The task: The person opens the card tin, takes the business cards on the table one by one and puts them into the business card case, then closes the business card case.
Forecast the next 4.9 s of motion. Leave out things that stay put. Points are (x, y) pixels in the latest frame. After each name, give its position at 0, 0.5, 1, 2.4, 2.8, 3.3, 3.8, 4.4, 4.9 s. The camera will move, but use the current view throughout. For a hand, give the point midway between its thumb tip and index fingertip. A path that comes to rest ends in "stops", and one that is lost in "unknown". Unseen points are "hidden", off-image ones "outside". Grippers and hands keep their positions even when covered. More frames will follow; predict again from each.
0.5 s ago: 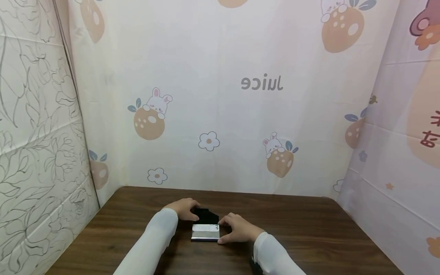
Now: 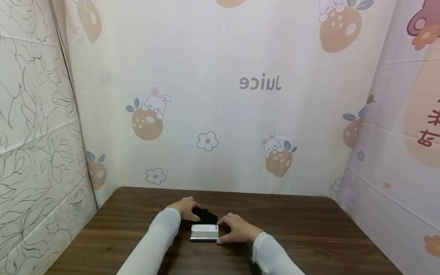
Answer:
left hand: (206, 215) (206, 216) (207, 209) (206, 221) (206, 223) (206, 233) (206, 240) (206, 235) (203, 235)
right hand: (223, 236) (224, 236) (224, 235) (223, 233) (221, 223) (222, 227) (223, 232) stops

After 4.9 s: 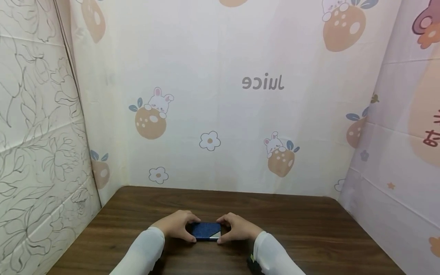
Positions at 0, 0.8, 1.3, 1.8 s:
blue and silver business card case: (207, 231) (208, 232) (219, 232) hidden
left hand: (205, 233) (207, 235) (217, 235) unknown
right hand: (224, 233) (226, 234) (236, 235) unknown

